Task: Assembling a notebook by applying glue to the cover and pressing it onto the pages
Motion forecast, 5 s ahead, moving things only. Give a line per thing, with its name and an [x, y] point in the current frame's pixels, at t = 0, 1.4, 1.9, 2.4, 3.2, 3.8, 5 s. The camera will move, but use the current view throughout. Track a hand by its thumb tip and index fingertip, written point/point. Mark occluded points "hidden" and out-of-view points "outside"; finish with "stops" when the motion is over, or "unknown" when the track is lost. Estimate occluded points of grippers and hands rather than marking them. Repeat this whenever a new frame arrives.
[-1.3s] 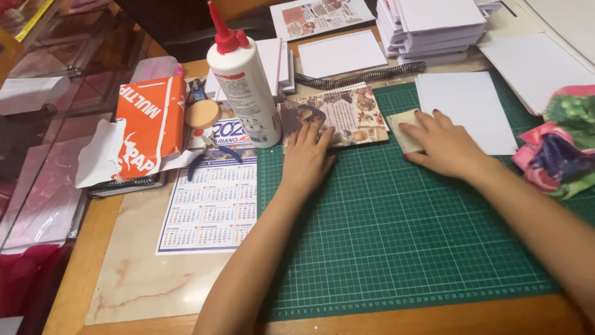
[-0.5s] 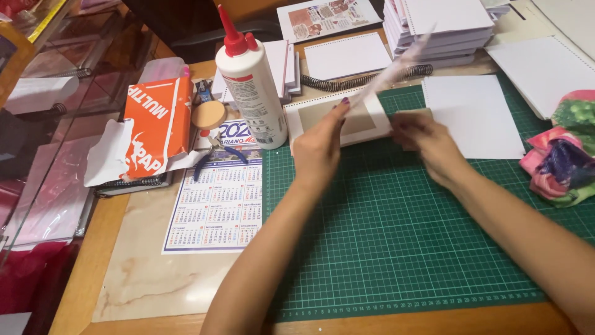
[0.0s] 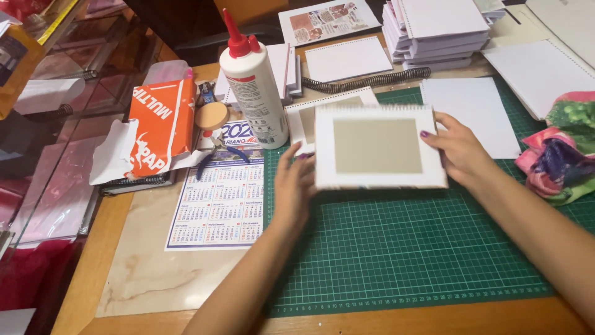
patterned notebook cover with grey and white inside: [379, 147] [371, 204] stops
small beige pad: [414, 128] [414, 128] [414, 128] [414, 128] [414, 128] [415, 132] [391, 100]
left hand: [309, 159]/[304, 144] [337, 221]/[337, 203] [353, 234]/[342, 195] [358, 250]/[342, 196] stops
right hand: [420, 136]/[422, 117] [407, 188]/[408, 149] [407, 188]/[407, 149] [398, 194]/[392, 162] [417, 174]/[411, 149] [423, 163]/[423, 124] [435, 158]/[419, 107]

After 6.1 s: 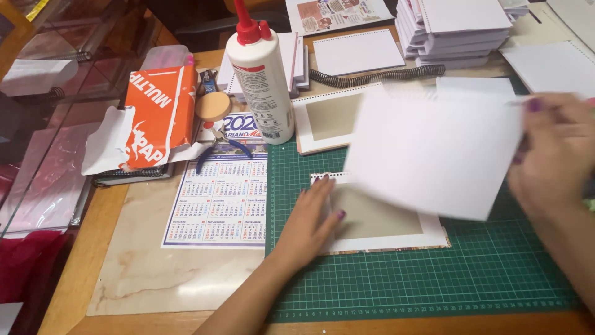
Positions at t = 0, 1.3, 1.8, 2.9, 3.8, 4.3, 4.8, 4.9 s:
patterned notebook cover with grey and white inside: [378, 214] [384, 203] [374, 200] stops
white hole-punched sheet: [432, 154] [383, 196] [372, 199] stops
left hand: [342, 213]/[336, 182] [321, 194]/[304, 164] [319, 192]/[324, 179] [321, 197]/[326, 179] stops
right hand: [529, 107]/[528, 107] [421, 171]/[419, 144] [424, 173]/[418, 167] stops

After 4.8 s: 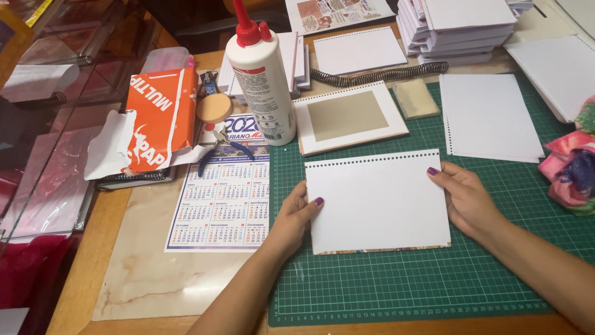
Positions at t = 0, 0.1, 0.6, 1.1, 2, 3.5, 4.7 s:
patterned notebook cover with grey and white inside: [377, 204] [377, 204] [376, 203] [387, 228] [379, 230] stops
white hole-punched sheet: [377, 201] [377, 201] [376, 201] [390, 224] [353, 128] [337, 132] [337, 132]
white glue bottle with red nozzle: [262, 86] [262, 86] [262, 86] [262, 86] [262, 86] [322, 97] [372, 85]
left hand: [322, 200]/[326, 180] [322, 200]/[326, 180] [322, 200]/[326, 180] [321, 205]/[321, 181] [344, 232]/[331, 193] [280, 162]/[292, 139] [379, 260]/[387, 215]
right hand: [430, 172]/[419, 170] [430, 173]/[419, 170] [429, 172]/[419, 171] [426, 186]/[419, 194] [390, 104]/[398, 99] [308, 110]/[308, 119] [357, 104]/[364, 66]

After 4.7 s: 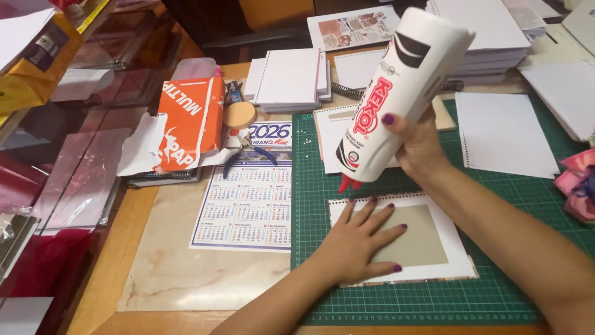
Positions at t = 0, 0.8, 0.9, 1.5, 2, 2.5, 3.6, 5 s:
white glue bottle with red nozzle: [400, 100] [371, 115] [369, 115] [369, 115] [392, 114] [420, 114] [502, 114] [526, 106]
right hand: [384, 118]/[390, 84] [360, 126]/[366, 94] [358, 126]/[365, 94] [360, 126]/[368, 95] [382, 124]/[389, 92] [410, 126]/[422, 91] [485, 127]/[498, 92] [528, 120]/[540, 89]

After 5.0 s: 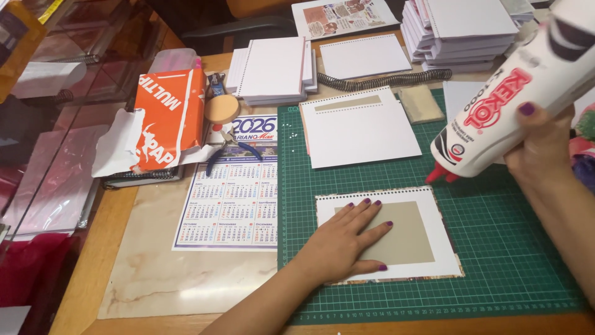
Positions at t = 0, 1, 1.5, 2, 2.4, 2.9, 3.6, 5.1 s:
white glue bottle with red nozzle: [516, 93] [373, 115] [405, 110] [456, 109] [503, 109] [529, 110] [534, 133] [497, 132]
left hand: [384, 268]/[389, 224] [383, 264]/[392, 231] [384, 264]/[393, 230] [384, 266]/[393, 232] [385, 268]/[394, 232] [385, 268]/[394, 232] [385, 268]/[394, 232] [338, 224]/[338, 219]
right hand: [518, 108]/[530, 75] [364, 120]/[375, 91] [393, 115]/[404, 90] [445, 113]/[460, 87] [490, 113]/[506, 88] [529, 115]/[548, 91] [532, 131]/[538, 108] [512, 150]/[496, 115]

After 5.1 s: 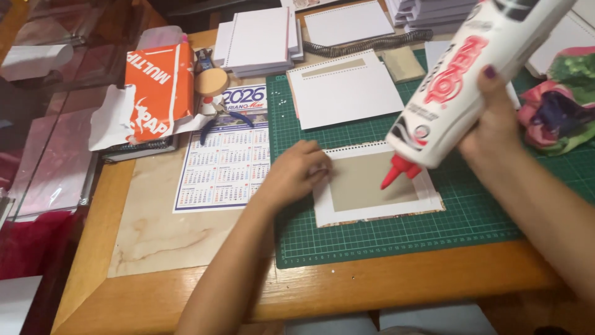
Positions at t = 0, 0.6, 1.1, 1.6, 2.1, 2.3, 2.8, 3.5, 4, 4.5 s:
white glue bottle with red nozzle: [470, 67] [363, 114] [405, 108] [457, 100] [478, 90] [463, 74] [368, 69] [371, 86] [371, 106] [365, 99]
left hand: [329, 174]/[329, 171] [320, 185]/[304, 177] [320, 187]/[305, 178] [322, 191]/[302, 180] [321, 191]/[301, 180] [319, 186]/[299, 182] [311, 188]/[286, 181] stops
right hand: [480, 78]/[469, 54] [351, 114]/[360, 95] [394, 108]/[403, 89] [447, 108]/[451, 81] [469, 100]/[472, 65] [454, 85]/[460, 50] [360, 72]/[383, 54] [359, 92]/[373, 70] [362, 111]/[376, 84] [351, 111]/[363, 75]

